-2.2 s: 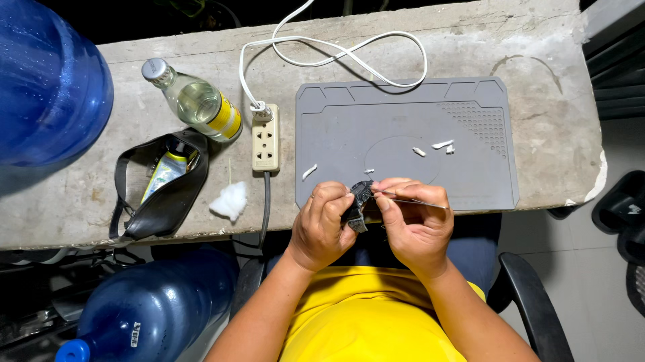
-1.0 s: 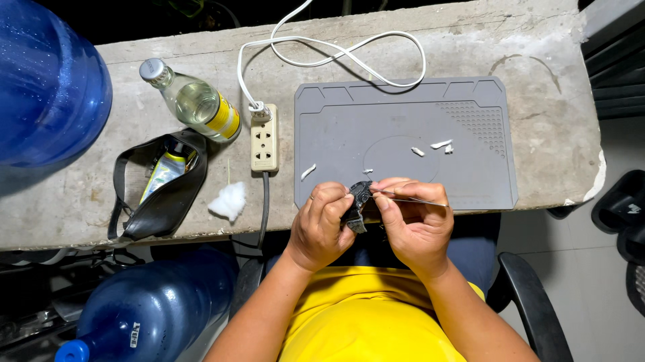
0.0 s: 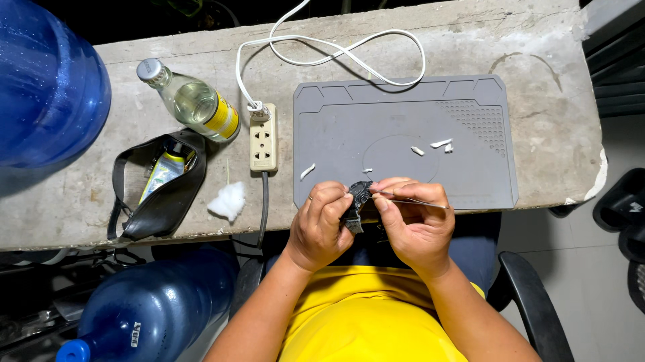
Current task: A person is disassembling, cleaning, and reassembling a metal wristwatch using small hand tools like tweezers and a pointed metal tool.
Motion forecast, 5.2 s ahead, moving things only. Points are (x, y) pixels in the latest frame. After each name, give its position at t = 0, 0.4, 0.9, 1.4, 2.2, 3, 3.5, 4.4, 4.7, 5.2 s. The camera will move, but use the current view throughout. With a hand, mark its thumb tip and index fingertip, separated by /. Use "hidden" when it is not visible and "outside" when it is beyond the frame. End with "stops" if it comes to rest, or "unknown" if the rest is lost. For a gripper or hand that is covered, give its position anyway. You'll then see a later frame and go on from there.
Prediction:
black metal wristwatch: (359, 198) (358, 195) (358, 196) (357, 197) (358, 197) (358, 197) (348, 203) (328, 216) stops
metal tweezers: (414, 202) (418, 202) (410, 208) (410, 210) (411, 202) (415, 201) (457, 174) (395, 181) (386, 188) (382, 195)
small rolled white cotton piece: (307, 171) (307, 171) (307, 171) (307, 171) (307, 171) (307, 171) (307, 171) (310, 174) (320, 197) (328, 206)
left hand: (339, 208)/(352, 197) (337, 202)/(350, 193) (339, 204)/(350, 194) (343, 209)/(351, 196) (339, 209)/(351, 198) (339, 207)/(352, 197) (354, 209)/(337, 171) (306, 179)/(308, 180) (315, 197)/(314, 186) (319, 209)/(321, 190)
right hand: (377, 199)/(395, 196) (382, 199)/(399, 195) (376, 201)/(389, 199) (376, 200)/(388, 200) (377, 197)/(390, 195) (377, 197)/(392, 193) (426, 165)/(441, 163) (365, 186)/(372, 174) (353, 197)/(360, 183) (353, 208)/(358, 194)

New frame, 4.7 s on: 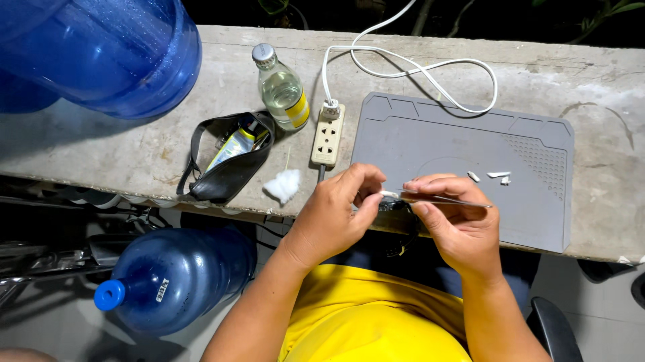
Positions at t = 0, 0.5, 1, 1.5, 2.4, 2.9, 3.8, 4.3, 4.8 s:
metal tweezers: (448, 201) (443, 207) (442, 208) (440, 206) (445, 200) (448, 208) (445, 208) (426, 174) (409, 152)
glass bottle with yellow label: (283, 94) (283, 94) (283, 94) (283, 94) (283, 94) (283, 94) (283, 94) (283, 94) (294, 85)
small rolled white cotton piece: (390, 194) (394, 204) (396, 206) (394, 204) (400, 202) (402, 199) (400, 199) (371, 175) (350, 153)
left hand: (378, 195)/(381, 184) (382, 206)/(390, 189) (382, 207)/(392, 187) (379, 205)/(389, 187) (392, 203)/(394, 195) (395, 196)/(392, 192) (394, 196)/(388, 192) (366, 170)/(358, 154) (273, 60)/(264, 31)
right hand: (413, 203)/(423, 191) (411, 214)/(419, 201) (410, 214)/(418, 203) (408, 212)/(417, 201) (420, 203)/(427, 196) (421, 209)/(432, 199) (417, 207)/(427, 202) (395, 177)/(414, 172) (380, 153)/(403, 148)

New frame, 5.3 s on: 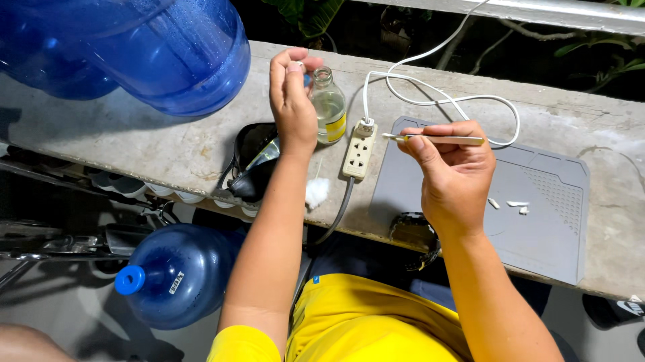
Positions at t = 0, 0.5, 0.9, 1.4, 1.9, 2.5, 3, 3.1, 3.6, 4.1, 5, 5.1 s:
metal tweezers: (439, 139) (434, 139) (438, 146) (435, 150) (416, 147) (398, 139) (397, 137) (396, 135) (398, 127) (438, 137) (501, 162) (503, 162)
glass bottle with yellow label: (328, 111) (328, 111) (328, 111) (328, 111) (328, 111) (328, 111) (328, 111) (328, 111) (328, 111) (335, 113) (415, 155) (416, 155)
silver bottle cap: (300, 67) (295, 72) (292, 75) hidden hidden hidden hidden hidden (301, 122) stops
small rolled white cotton piece: (388, 136) (386, 135) (389, 139) (387, 144) (371, 144) (356, 135) (357, 134) (357, 132) (358, 124) (388, 130) (446, 159) (447, 158)
left hand: (294, 67)/(306, 57) (279, 73)/(287, 66) (291, 65)/(299, 70) (290, 83)/(289, 78) (297, 105)/(288, 101) (303, 119)/(296, 118) (307, 127)/(296, 125) (307, 128)/(298, 126) (308, 132)/(310, 83) (349, 139)/(332, 90) (388, 172)/(430, 130) (388, 173)/(433, 130)
right hand: (412, 139)/(430, 135) (410, 137)/(427, 135) (415, 143)/(432, 139) (412, 148)/(429, 144) (391, 142)/(406, 139) (376, 136)/(389, 132) (376, 135)/(389, 130) (374, 134)/(387, 129) (376, 124)/(388, 119) (423, 132)/(430, 128) (472, 163)/(488, 157) (481, 162)/(487, 156)

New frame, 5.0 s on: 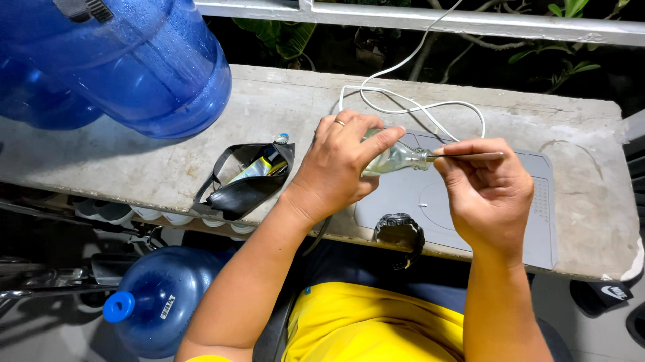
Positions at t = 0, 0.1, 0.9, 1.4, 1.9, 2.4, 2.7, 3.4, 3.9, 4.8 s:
metal tweezers: (464, 156) (465, 156) (481, 158) (473, 160) (471, 164) (465, 188) (470, 202) (449, 196) (447, 191) (447, 186)
glass bottle with yellow label: (389, 157) (390, 156) (391, 158) (384, 159) (324, 105) (306, 106) (309, 112) (302, 124) stops
silver bottle cap: (283, 137) (283, 137) (283, 137) (283, 137) hidden hidden hidden hidden (266, 84) (295, 84)
small rolled white cotton piece: (415, 157) (416, 156) (427, 159) (415, 167) (427, 167) (430, 190) (433, 199) (411, 195) (411, 192) (411, 185)
left hand: (366, 176)/(399, 133) (367, 176)/(402, 132) (372, 180)/(405, 130) (362, 178)/(398, 134) (349, 124)/(328, 87) (326, 114)/(302, 91) (331, 122)/(304, 92) (270, 147)/(274, 141) (269, 84)/(274, 72) (291, 83)/(301, 74)
right hand: (439, 159)/(452, 152) (447, 157)/(451, 151) (471, 154)/(473, 153) (464, 160)/(467, 155) (465, 161)/(463, 161) (463, 187)/(462, 187) (462, 200)/(468, 199) (439, 191)/(442, 193) (441, 190)/(443, 189) (438, 185)/(442, 184)

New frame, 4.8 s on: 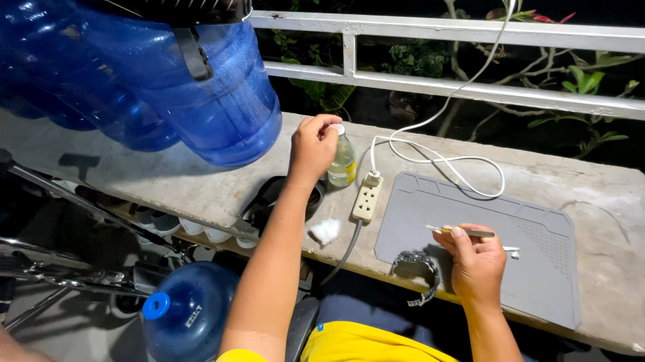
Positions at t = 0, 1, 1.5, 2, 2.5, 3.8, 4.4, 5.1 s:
black metal wristwatch: (416, 267) (416, 267) (416, 267) (416, 267) (416, 267) (420, 266) (428, 258) (427, 256)
metal tweezers: (466, 231) (454, 225) (451, 226) (460, 231) (455, 228) (460, 251) (470, 242) (459, 240)
small rolled white cotton piece: (431, 227) (421, 229) (419, 230) (427, 233) (423, 230) (423, 256) (429, 245) (427, 243)
left hand: (332, 130)/(341, 124) (367, 227)/(379, 221) (378, 227)/(388, 224) (381, 215)/(391, 216) (382, 219)/(393, 219) (413, 267)/(414, 251) (428, 252)/(422, 238) (427, 252)/(420, 241)
right hand: (457, 230)/(462, 229) (443, 221)/(448, 217) (441, 223)/(447, 219) (450, 228)/(455, 224) (445, 225)/(450, 221) (447, 248)/(454, 246) (462, 239)/(465, 235) (445, 240)/(454, 236)

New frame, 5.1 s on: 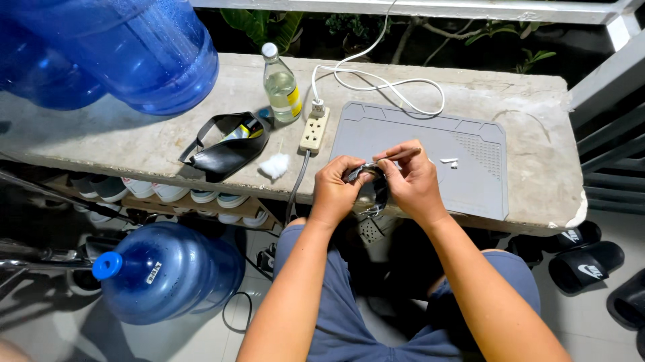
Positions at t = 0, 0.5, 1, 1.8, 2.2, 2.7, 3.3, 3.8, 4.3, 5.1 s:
black metal wristwatch: (368, 176) (367, 172) (372, 169) (373, 169) (374, 167) (372, 168) (378, 166) (376, 164) (376, 166) (380, 169)
metal tweezers: (396, 157) (398, 156) (405, 153) (405, 155) (405, 151) (405, 153) (406, 152) (406, 152) (412, 151) (413, 151)
small rolled white cotton piece: (368, 165) (368, 163) (373, 161) (376, 164) (376, 161) (374, 163) (377, 162) (376, 161) (379, 163) (383, 163)

